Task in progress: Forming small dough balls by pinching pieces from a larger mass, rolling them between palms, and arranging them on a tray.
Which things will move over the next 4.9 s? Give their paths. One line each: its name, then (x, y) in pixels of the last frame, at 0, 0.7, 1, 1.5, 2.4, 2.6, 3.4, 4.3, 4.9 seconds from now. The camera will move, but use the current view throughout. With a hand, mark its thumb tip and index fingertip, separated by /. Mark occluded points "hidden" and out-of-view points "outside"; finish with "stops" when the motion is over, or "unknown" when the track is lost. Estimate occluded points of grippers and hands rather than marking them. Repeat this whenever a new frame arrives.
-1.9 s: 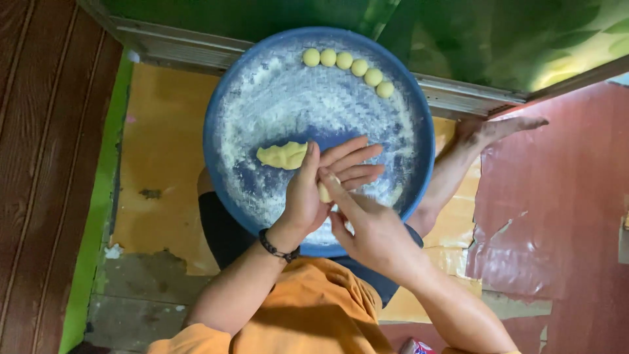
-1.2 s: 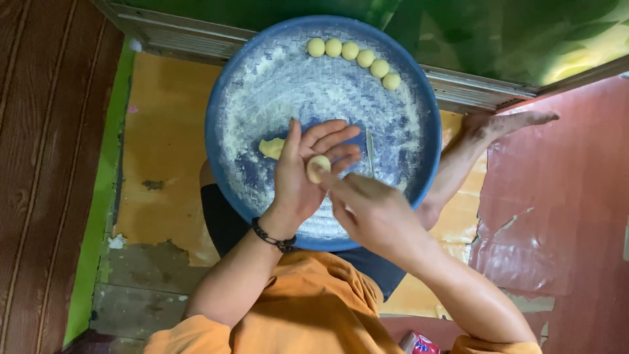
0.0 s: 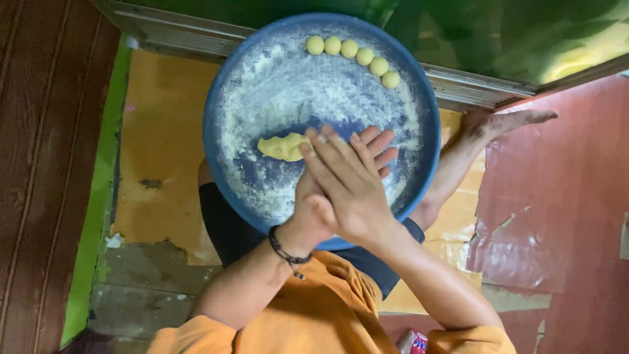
small yellow dough ball: (330, 190) (322, 194) (321, 189) (319, 186) (325, 183) (326, 183) (331, 187) (322, 193) (317, 197)
left hand: (311, 179)/(329, 154) (302, 136)/(364, 133) (299, 135)/(357, 132) (303, 140)/(349, 129) (311, 132)/(356, 122) (337, 172)/(373, 145) (312, 138)/(355, 116) (311, 185)/(327, 157) (312, 142)/(361, 140)
right hand: (355, 198)/(346, 142) (351, 210)/(328, 177) (357, 205)/(339, 177) (325, 195)/(317, 166) (457, 226)/(418, 146) (316, 206)/(315, 157) (331, 194)/(328, 165) (345, 209)/(336, 160) (319, 212)/(313, 178)

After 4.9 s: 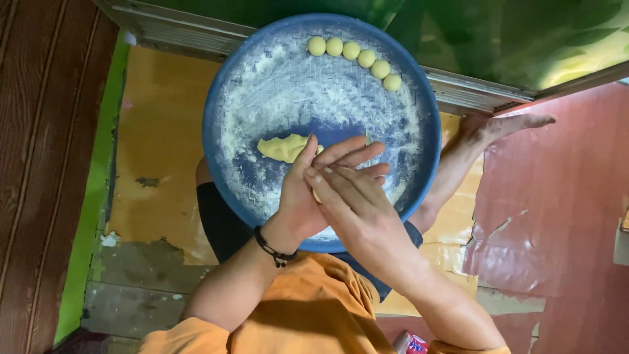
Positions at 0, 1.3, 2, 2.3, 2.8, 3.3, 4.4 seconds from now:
small yellow dough ball: (317, 194) (313, 173) (287, 47) (291, 45) (293, 56) stops
metal fork: (371, 192) (371, 192) (368, 165) (367, 158) (366, 150) (315, 144) (358, 153)
left hand: (313, 138)/(362, 137) (286, 134)/(329, 118) (271, 175)/(284, 172) (274, 175)/(283, 170) (302, 161)/(304, 138) (310, 152)/(299, 134) (320, 163)/(325, 128)
right hand: (320, 210)/(315, 175) (306, 185)/(299, 170) (292, 55)/(282, 36) (292, 59)/(284, 40) (366, 174)/(370, 148) (332, 186)/(323, 152) (378, 190)/(365, 156)

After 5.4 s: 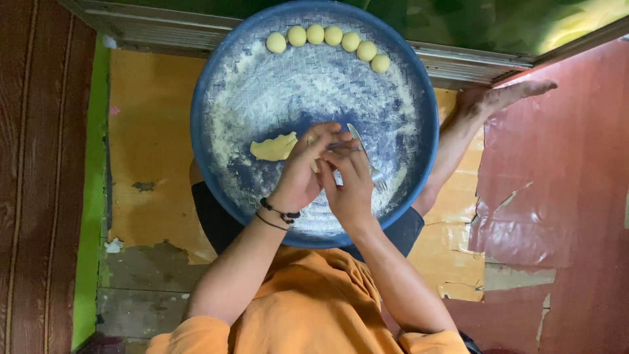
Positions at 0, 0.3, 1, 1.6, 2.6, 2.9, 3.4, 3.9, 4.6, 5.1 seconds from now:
small piece of yellow dough: (316, 160) (298, 145) hidden hidden hidden outside outside outside outside hidden
left hand: (316, 129)/(334, 125) (313, 130)/(317, 103) (308, 175)/(325, 169) (96, 239)/(136, 203) (52, 250)/(98, 204) (87, 226)/(109, 204) (134, 208)/(141, 165) (142, 195)/(106, 159) (106, 229)/(123, 192) outside
right hand: (320, 160)/(322, 154) (334, 170)/(335, 142) (331, 172)/(329, 160) (117, 300)/(82, 268) (46, 287)/outside (57, 276)/outside (125, 181)/(99, 137) (76, 239)/(21, 180) (59, 235)/outside outside

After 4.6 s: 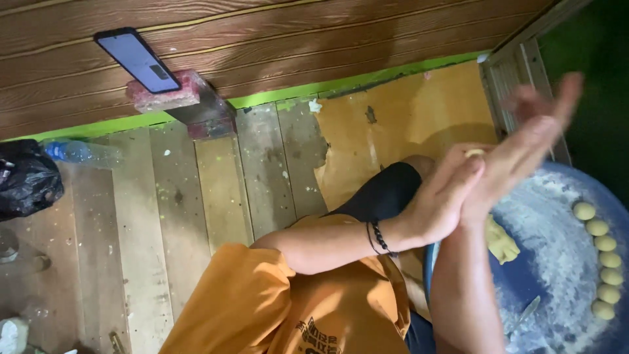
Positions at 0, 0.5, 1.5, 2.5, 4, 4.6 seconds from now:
small piece of yellow dough: (475, 153) hidden hidden hidden hidden (420, 237)
left hand: (475, 165)/(494, 157) (401, 102)/(458, 73) (417, 146)/(439, 137) (461, 149)/(500, 140) (164, 69)/(158, 64) (144, 74)/(121, 65)
right hand: (505, 155)/(542, 96) (380, 208)/(408, 114) (410, 144)/(436, 107) (459, 187)/(497, 121) (406, 206)/(396, 201) (401, 221)/(394, 215)

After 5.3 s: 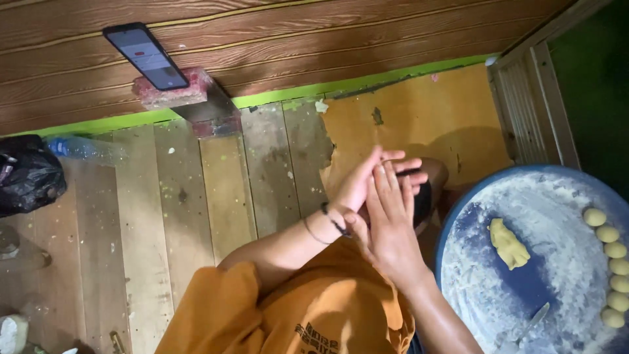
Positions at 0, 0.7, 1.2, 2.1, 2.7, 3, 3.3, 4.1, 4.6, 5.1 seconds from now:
small piece of yellow dough: hidden hidden hidden (518, 311) (497, 279) (479, 245) (485, 258) (504, 297) (524, 310) (525, 307)
left hand: (375, 145)/(404, 150) (588, 244)/(619, 262) (578, 312)/(594, 336) (520, 322)/(523, 309) (507, 285)/(501, 286) (485, 259)/(486, 255) (469, 233)/(469, 238) (521, 291)/(542, 285) (523, 316)/(527, 304) (527, 315)/(529, 305)
right hand: (353, 207)/(370, 168) (569, 268)/outside (540, 312)/(611, 326) (514, 320)/(540, 320) (520, 310)/(528, 305) (536, 286)/(551, 286) (519, 264)/(538, 250) (491, 297)/(511, 287) (519, 319)/(538, 314) (521, 318)/(535, 311)

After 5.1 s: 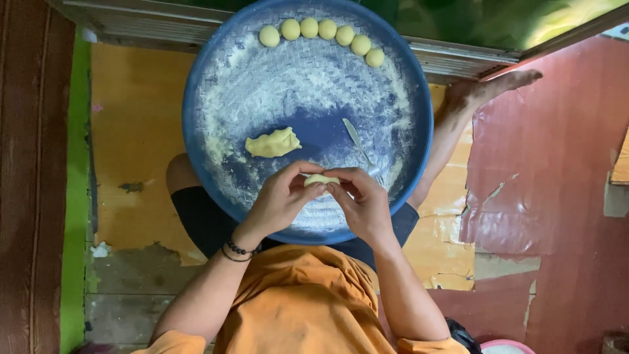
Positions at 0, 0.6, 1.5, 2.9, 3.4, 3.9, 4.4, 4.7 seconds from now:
small piece of yellow dough: (321, 180) (324, 182) (327, 158) (332, 156) (340, 162) (309, 177) hidden hidden
left hand: (324, 187)/(323, 173) (323, 185)/(321, 177) (316, 174)/(318, 158) (316, 163)/(315, 145) (331, 163)/(331, 140) (306, 146)/(331, 145) (247, 152)/(286, 125) (325, 169)/(334, 136)
right hand: (332, 185)/(326, 173) (337, 188)/(333, 175) (335, 179)/(341, 157) (353, 169)/(359, 154) (346, 175)/(352, 159) (346, 167)/(347, 135) (271, 198)/(274, 134) (347, 127)/(350, 89)

